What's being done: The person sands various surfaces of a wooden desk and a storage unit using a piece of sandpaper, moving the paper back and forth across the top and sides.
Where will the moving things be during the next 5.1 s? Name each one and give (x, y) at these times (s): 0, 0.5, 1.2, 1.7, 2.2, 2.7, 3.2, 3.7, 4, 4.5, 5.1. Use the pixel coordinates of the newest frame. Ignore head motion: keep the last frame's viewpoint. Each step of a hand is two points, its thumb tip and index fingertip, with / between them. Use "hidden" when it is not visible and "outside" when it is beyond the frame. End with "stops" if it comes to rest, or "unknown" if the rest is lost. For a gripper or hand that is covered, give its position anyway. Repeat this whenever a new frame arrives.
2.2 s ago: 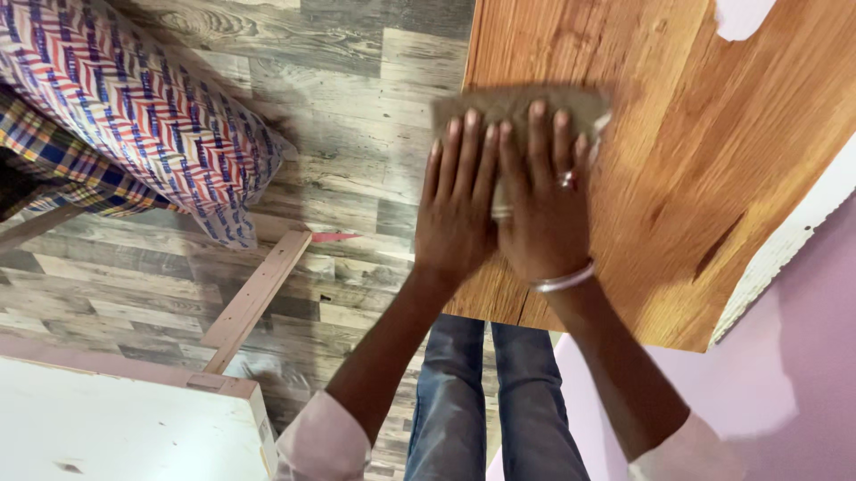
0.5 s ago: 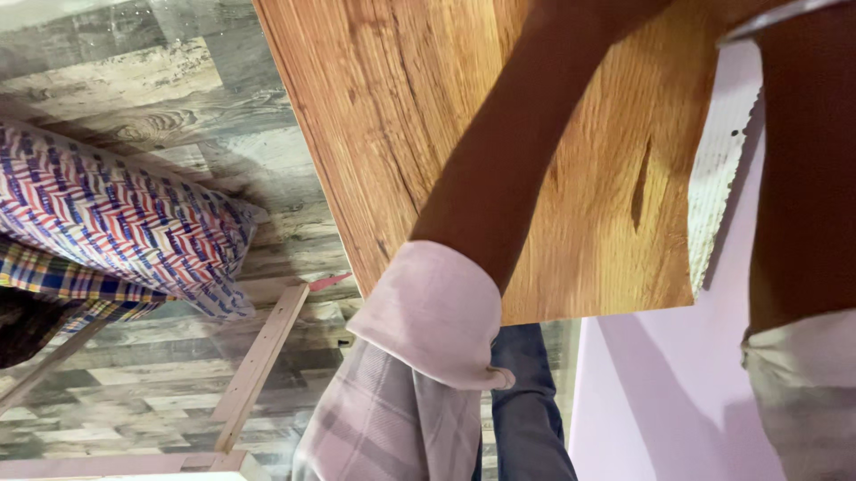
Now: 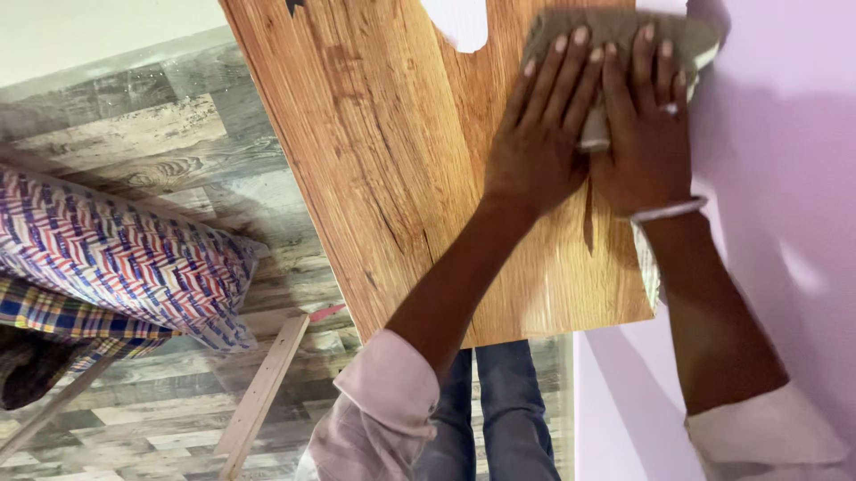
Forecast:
folded olive-brown quilted cloth pad: (618, 64) (623, 108) (386, 185) (360, 130) (353, 149) (515, 231) (586, 5) (562, 323) (509, 232) (508, 341) (476, 409)
left hand: (591, 140)/(597, 52) (592, 187)/(603, 115) (421, 232)/(365, 187) (382, 182)/(330, 123) (374, 209)/(333, 160) (509, 287)/(497, 221) (579, 39)/outside (546, 369)/(554, 312) (502, 276)/(486, 223) (495, 370)/(495, 332) (463, 424)/(479, 392)
right hand: (594, 113)/(620, 45) (590, 194)/(626, 142) (398, 234)/(361, 185) (388, 177)/(339, 119) (369, 199)/(334, 150) (502, 265)/(509, 219) (579, 12)/outside (544, 355)/(564, 310) (509, 273)/(504, 219) (501, 380)/(505, 347) (502, 423)/(487, 391)

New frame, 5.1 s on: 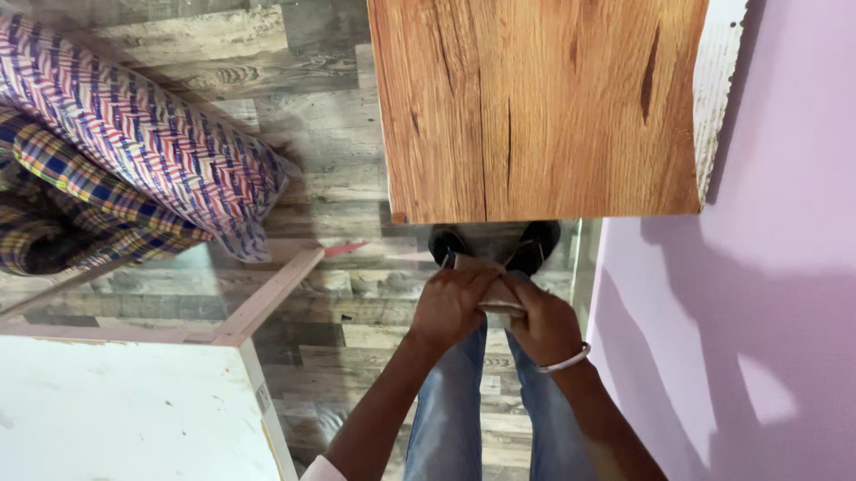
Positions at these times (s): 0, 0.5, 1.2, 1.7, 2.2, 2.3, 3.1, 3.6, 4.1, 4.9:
folded olive-brown quilted cloth pad: (491, 286) (519, 188) (523, 192) (523, 195) (481, 181) (557, 183) (459, 176) (502, 175) (628, 174) (446, 181)
left hand: (475, 301)/(497, 267) (490, 227)/(507, 179) (491, 218)/(510, 182) (496, 216)/(508, 206) (458, 203)/(456, 176) (513, 194)/(535, 182) (461, 194)/(446, 173) (499, 196)/(487, 174) (592, 194)/(616, 178) (456, 201)/(433, 180)
right hand: (516, 305)/(505, 270) (527, 233)/(519, 181) (505, 219)/(523, 178) (502, 230)/(532, 197) (477, 203)/(471, 183) (525, 210)/(550, 182) (465, 198)/(453, 188) (499, 195)/(494, 183) (601, 199)/(643, 180) (455, 204)/(438, 187)

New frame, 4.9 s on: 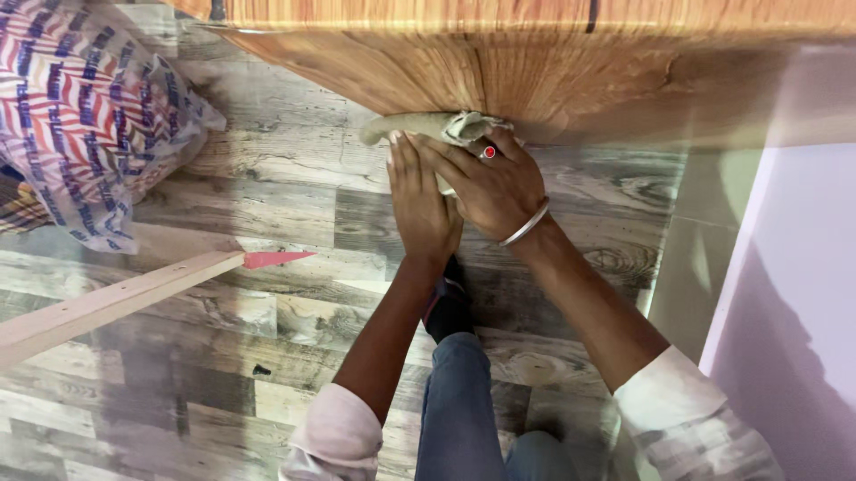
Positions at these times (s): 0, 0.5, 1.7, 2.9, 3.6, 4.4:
folded olive-brown quilted cloth pad: (439, 136) (759, 138) (304, 355) hidden hidden hidden
left hand: (453, 182)/(416, 136) (730, 207)/(797, 157) outside/(161, 346) unknown
right hand: (449, 183)/(421, 138) (711, 178)/(757, 141) (422, 362)/(401, 286) unknown

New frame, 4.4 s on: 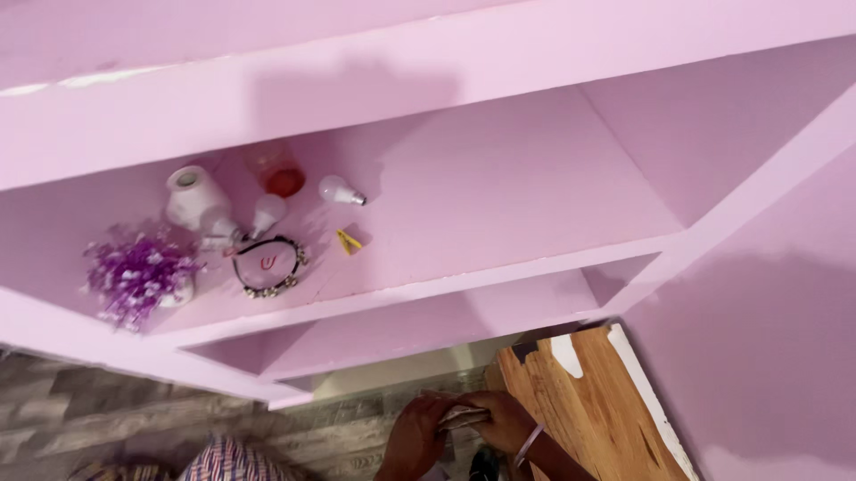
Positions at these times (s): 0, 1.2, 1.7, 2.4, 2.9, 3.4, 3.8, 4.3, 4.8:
folded olive-brown quilted cloth pad: (461, 417) outside (433, 458) (519, 441) (520, 430) (510, 387) (503, 378) (501, 420) outside
left hand: (442, 429)/(456, 402) (407, 456)/(420, 479) (431, 444)/(448, 462) (493, 436)/(515, 441) (502, 421)/(513, 424) (500, 394)/(504, 380) (494, 387)/(494, 363) (488, 431)/(498, 411) outside
right hand: (473, 422)/(460, 406) outside/(424, 479) (427, 467)/(440, 464) (489, 458)/(515, 445) (501, 434)/(514, 429) (492, 397)/(502, 386) (490, 390)/(495, 374) (490, 431)/(498, 419) outside

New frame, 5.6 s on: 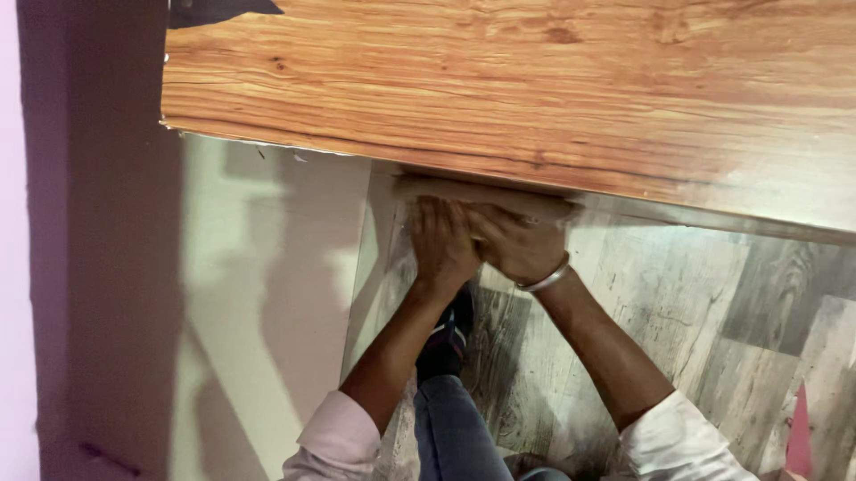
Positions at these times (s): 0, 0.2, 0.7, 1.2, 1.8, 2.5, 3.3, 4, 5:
folded olive-brown quilted cloth pad: (481, 203) (379, 190) (761, 244) (562, 212) outside outside hidden hidden hidden
left hand: (481, 227)/(444, 183) (428, 201)/(350, 181) (693, 272)/(721, 245) (523, 230)/(540, 206) (777, 109)/outside outside unknown
right hand: (475, 232)/(460, 207) (390, 227)/(376, 210) (692, 263)/(731, 218) (544, 254)/(547, 214) outside outside unknown

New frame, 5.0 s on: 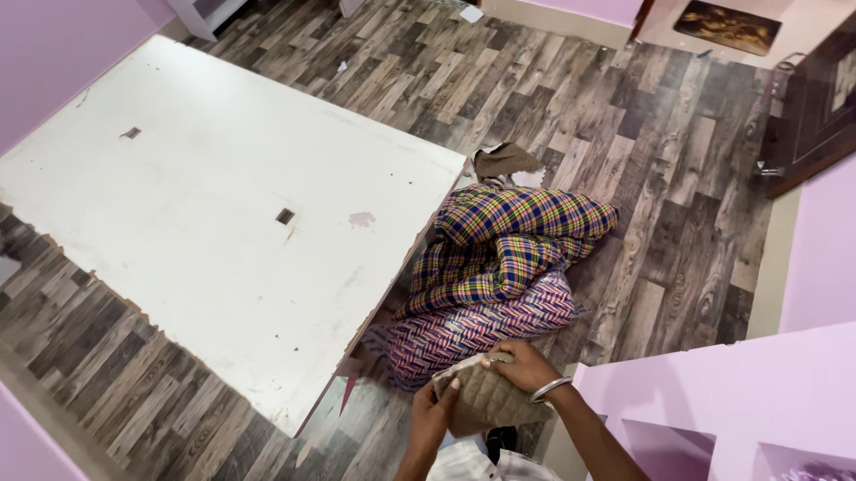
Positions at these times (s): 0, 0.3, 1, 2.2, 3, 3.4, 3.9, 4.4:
folded olive-brown quilted cloth pad: (484, 394) (519, 363) (550, 265) (785, 59) outside outside outside outside
left hand: (456, 380)/(461, 375) (492, 325)/(503, 334) (537, 257)/(531, 259) (784, 26)/(770, 37) outside outside outside outside
right hand: (485, 366)/(488, 364) (531, 335)/(527, 324) (552, 271)/(560, 267) (788, 60)/(787, 70) outside outside outside outside

